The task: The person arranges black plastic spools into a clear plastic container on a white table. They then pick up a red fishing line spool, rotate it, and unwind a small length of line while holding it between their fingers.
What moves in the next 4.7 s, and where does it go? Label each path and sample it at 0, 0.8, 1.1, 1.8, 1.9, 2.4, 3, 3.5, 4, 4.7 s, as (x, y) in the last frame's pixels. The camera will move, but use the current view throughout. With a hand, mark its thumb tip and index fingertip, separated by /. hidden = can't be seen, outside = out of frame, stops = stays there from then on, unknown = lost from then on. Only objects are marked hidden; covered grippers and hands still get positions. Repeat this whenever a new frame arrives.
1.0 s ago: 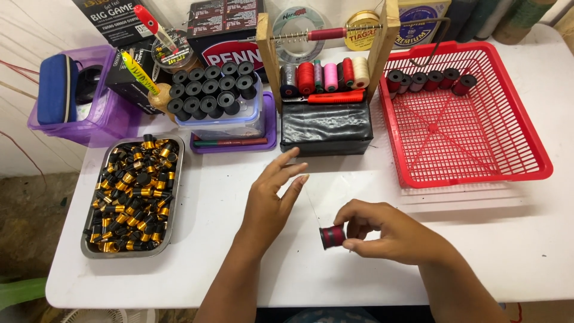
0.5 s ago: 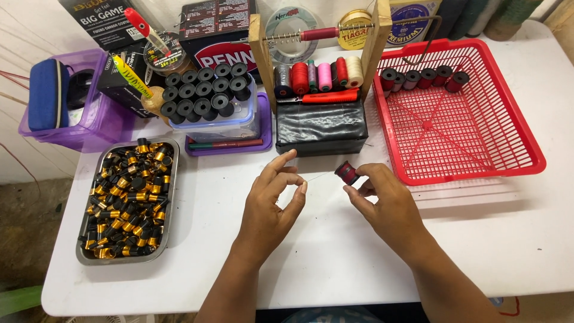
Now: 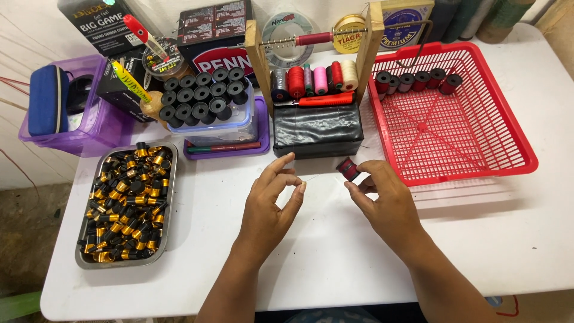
black spool with dark red line: (348, 169) (356, 164) (359, 164) (360, 173) (357, 174) (336, 232) (347, 174) (352, 168) (353, 168) (331, 189)
left hand: (303, 186)/(304, 186) (305, 185)/(307, 187) (308, 187)/(311, 185) (309, 189)/(316, 180) (309, 190)/(317, 180) (301, 188)/(310, 178) (302, 190)/(308, 187) (307, 189)/(310, 187) (309, 190)/(311, 176) (304, 189)/(315, 163)
right hand: (350, 185)/(358, 171) (356, 180)/(369, 166) (358, 181)/(372, 166) (372, 184)/(371, 171) (369, 186)/(369, 172) (350, 238)/(340, 219) (347, 191)/(357, 174) (352, 184)/(366, 168) (355, 188)/(365, 168) (336, 204)/(340, 182)

